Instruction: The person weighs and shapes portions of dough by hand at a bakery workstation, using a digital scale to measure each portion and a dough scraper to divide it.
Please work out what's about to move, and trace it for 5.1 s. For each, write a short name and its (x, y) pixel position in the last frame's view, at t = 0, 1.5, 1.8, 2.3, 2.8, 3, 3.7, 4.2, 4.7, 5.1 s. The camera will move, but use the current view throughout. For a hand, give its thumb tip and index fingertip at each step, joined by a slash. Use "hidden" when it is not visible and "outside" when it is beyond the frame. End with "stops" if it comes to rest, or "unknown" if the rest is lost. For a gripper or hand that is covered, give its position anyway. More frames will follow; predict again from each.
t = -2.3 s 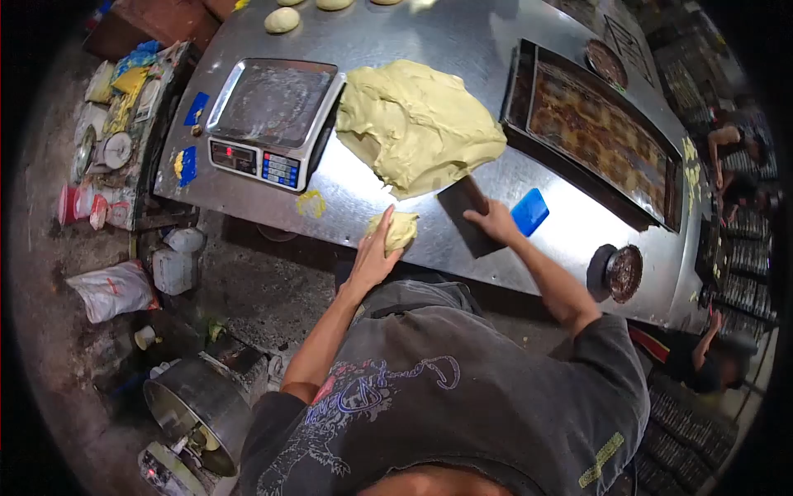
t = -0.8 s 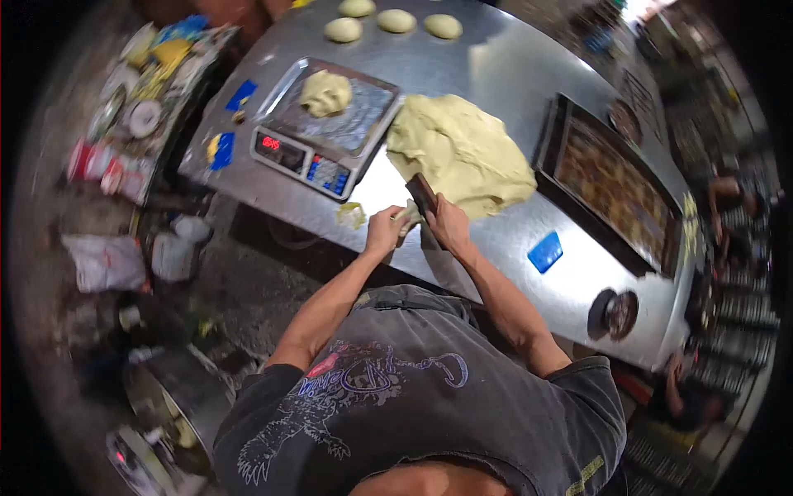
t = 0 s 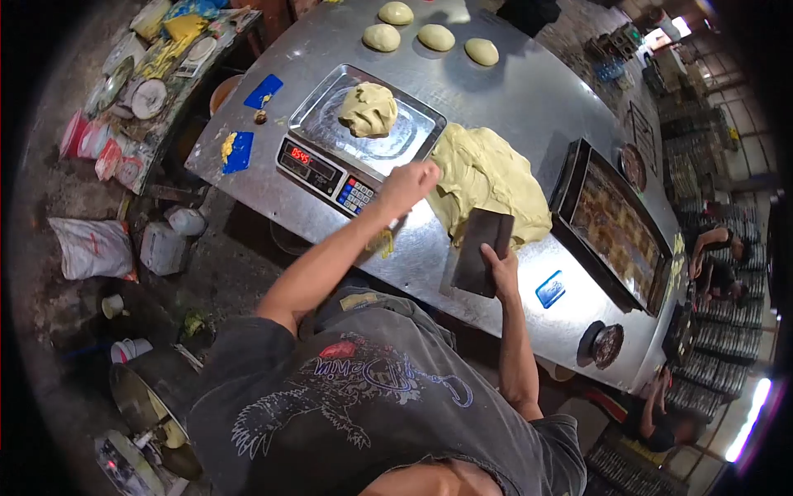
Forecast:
dark metal dough scraper: (483, 250) (535, 235) (485, 218) (409, 80) (512, 228) (532, 276) (487, 235) (504, 239) (470, 214) (478, 199)
left hand: (435, 178)/(434, 176) (475, 238)/(479, 224) (384, 84)/(384, 79) (370, 83)/(370, 74) (493, 166)/(468, 128) (477, 289)/(475, 283) (403, 269)/(403, 262) (445, 210)/(448, 207) (460, 195)/(457, 190) (385, 153)/(386, 118)
right hand: (485, 247)/(488, 242) (541, 233)/(544, 227) (489, 212)/(491, 208) (405, 78)/(430, 73) (517, 224)/(531, 219) (540, 270)/(549, 268) (498, 231)/(502, 225) (515, 233)/(520, 231) (474, 211)/(484, 204) (500, 190)/(509, 187)

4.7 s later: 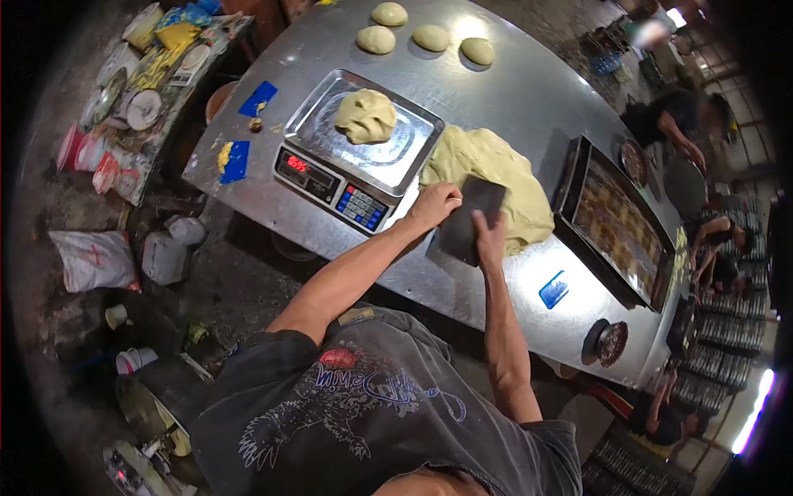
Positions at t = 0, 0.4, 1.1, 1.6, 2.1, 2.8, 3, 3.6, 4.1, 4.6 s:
dark metal dough scraper: (471, 218) (478, 202) stops
pale yellow dough portion: (367, 117) (367, 117) (367, 113) (468, 112) (468, 239) (460, 272) (430, 275) (479, 234) (436, 238) (462, 276)
left hand: (460, 200)/(458, 195) (382, 160)/(383, 123) (363, 173)/(365, 154) (390, 148)/(386, 146) (502, 231)/(512, 238) (480, 291)/(474, 293) (465, 265)/(469, 267) (492, 229)/(499, 229) (529, 272)/(558, 279) (552, 326)/(558, 293)
right hand: (475, 216)/(485, 208) (501, 193)/(510, 189) (357, 126)/(363, 116) (546, 104)/(526, 97) (550, 275)/(530, 262) (499, 274)/(481, 285) (512, 282)/(472, 290) (567, 262)/(551, 269) (591, 311)/(563, 270) (550, 332)/(560, 314)

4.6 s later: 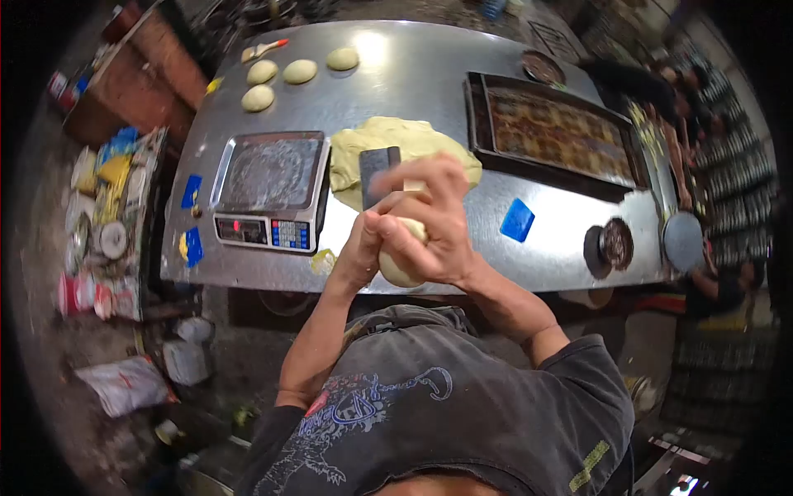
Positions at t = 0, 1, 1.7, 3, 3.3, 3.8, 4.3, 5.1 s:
dark metal dough scraper: (379, 171) (379, 171) (371, 180) (379, 206) (377, 230) (456, 192) (412, 250) (461, 256)
pale yellow dough portion: (403, 250) (323, 88) stops
pale yellow dough portion: hidden hidden hidden hidden (406, 234) (431, 225) (381, 269) (259, 168)
left hand: (366, 218)/(418, 198) (159, 254)/(171, 248) (250, 182)/(269, 185) (420, 225)/(410, 210) (437, 254)/(419, 236) (437, 238)/(414, 218) (378, 255)/(362, 249) (356, 169)/(354, 162)
right hand: (383, 228)/(388, 207) (398, 134)/(396, 139) (378, 206)/(390, 191) (395, 201)/(388, 192) (392, 228)/(378, 215) (456, 198)/(452, 183) (407, 251)/(408, 234) (456, 253)/(460, 246)

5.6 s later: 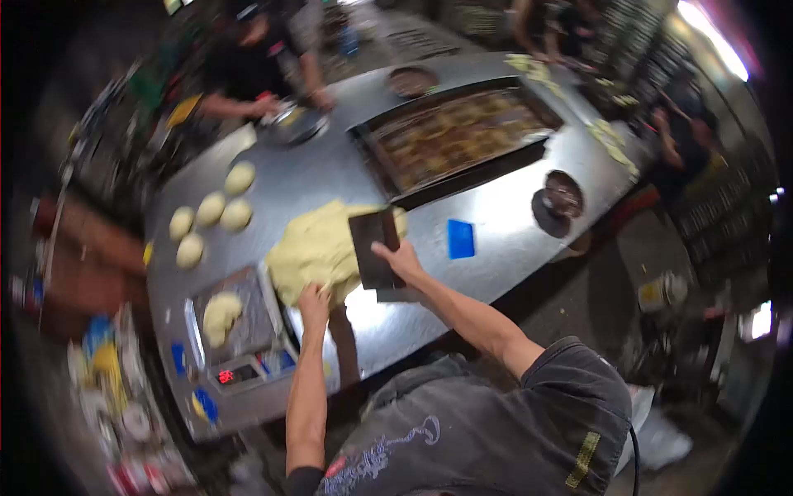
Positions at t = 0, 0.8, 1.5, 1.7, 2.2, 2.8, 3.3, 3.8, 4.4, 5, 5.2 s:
dark metal dough scraper: (377, 248) (348, 272) (362, 255) (330, 311) (317, 273) (390, 292) (336, 267) (326, 295) (361, 279) (360, 277) (348, 327)
left hand: (327, 289)/(322, 290) (211, 315)/(190, 312) (325, 286)/(321, 284) (307, 298)/(305, 298) (202, 334)/(178, 339) (257, 297)/(254, 289) (316, 299)/(312, 299) (257, 375)/(275, 362) (224, 310)/(209, 307) (316, 295)/(312, 296) (307, 317)/(305, 316)
right hand: (372, 252)/(378, 249) (342, 267)/(347, 262) (359, 252)/(365, 246) (323, 309)/(323, 297) (312, 266)/(316, 260) (384, 288)/(390, 283) (333, 271)/(337, 262) (319, 290)/(321, 283) (358, 272)/(362, 266) (354, 276)/(359, 272) (327, 325)/(327, 313)

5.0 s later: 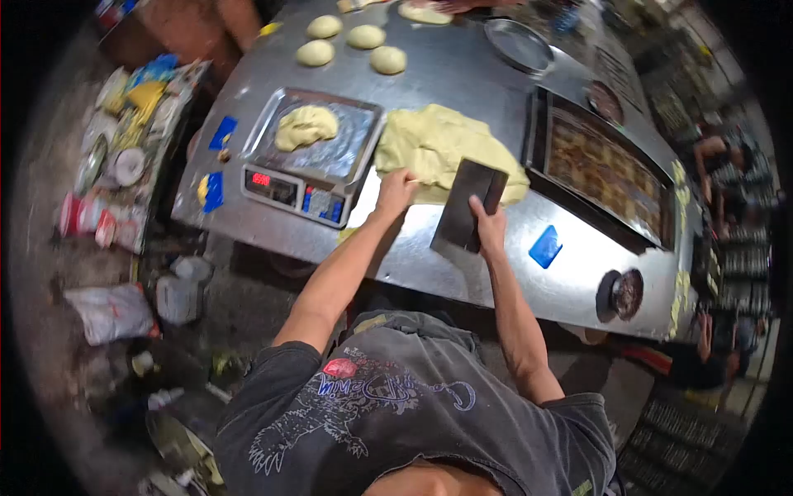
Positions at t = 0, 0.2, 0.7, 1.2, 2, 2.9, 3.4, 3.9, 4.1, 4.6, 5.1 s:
dark metal dough scraper: (472, 205) (420, 232) (468, 174) (478, 197) (426, 216) (461, 167) stops
left hand: (416, 182)/(411, 180) (402, 195)/(398, 193) (327, 199)/(296, 179) (323, 132)/(300, 111) (421, 170)/(420, 168) (299, 138)/(283, 120) (270, 210)/(277, 204) (317, 259)/(322, 253) (347, 256)/(351, 248) (343, 188)/(349, 158) (255, 135)/(264, 133)
right hand: (471, 200)/(472, 199) (405, 215)/(410, 205) (468, 165)/(470, 161) (480, 188)/(483, 186) (423, 195)/(429, 189) (467, 161)/(484, 158) (350, 269)/(345, 238) (419, 283)/(417, 250) (400, 268)/(409, 237) (353, 148)/(332, 133) (283, 163)/(284, 168)

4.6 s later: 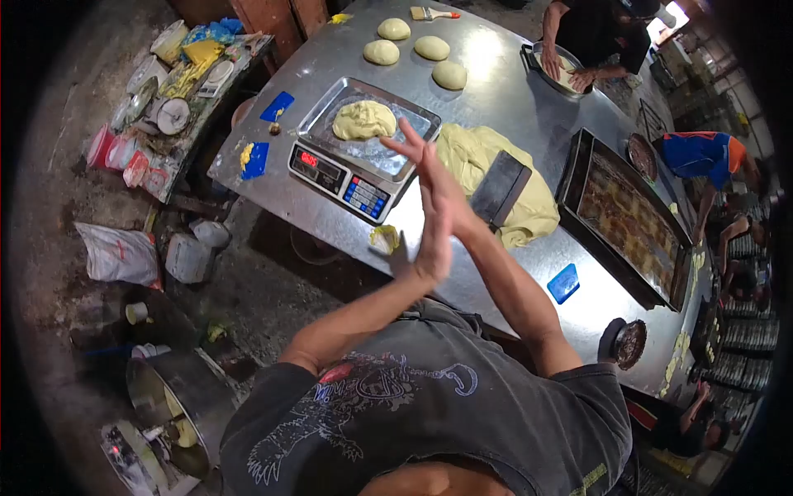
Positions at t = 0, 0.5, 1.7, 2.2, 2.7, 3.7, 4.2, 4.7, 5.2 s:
pale yellow dough portion: (364, 120) (364, 120) (452, 190) (441, 236) (466, 242) (455, 210) (482, 237) (487, 268) (471, 252)
left hand: (410, 181)/(414, 156) (320, 113)/(328, 114) (373, 141)/(364, 139) (428, 217)/(434, 217) (446, 210)/(464, 211) (455, 177)/(465, 186) (470, 205)/(484, 210) (490, 244)/(491, 156) (480, 218)/(488, 225)
right hand: (431, 146)/(406, 128) (346, 146)/(343, 151) (418, 206)/(431, 197) (462, 207)/(437, 215) (496, 205)/(472, 207) (501, 205)/(470, 204) (512, 217)/(504, 218) (487, 273)/(487, 215) (497, 217)/(490, 171)

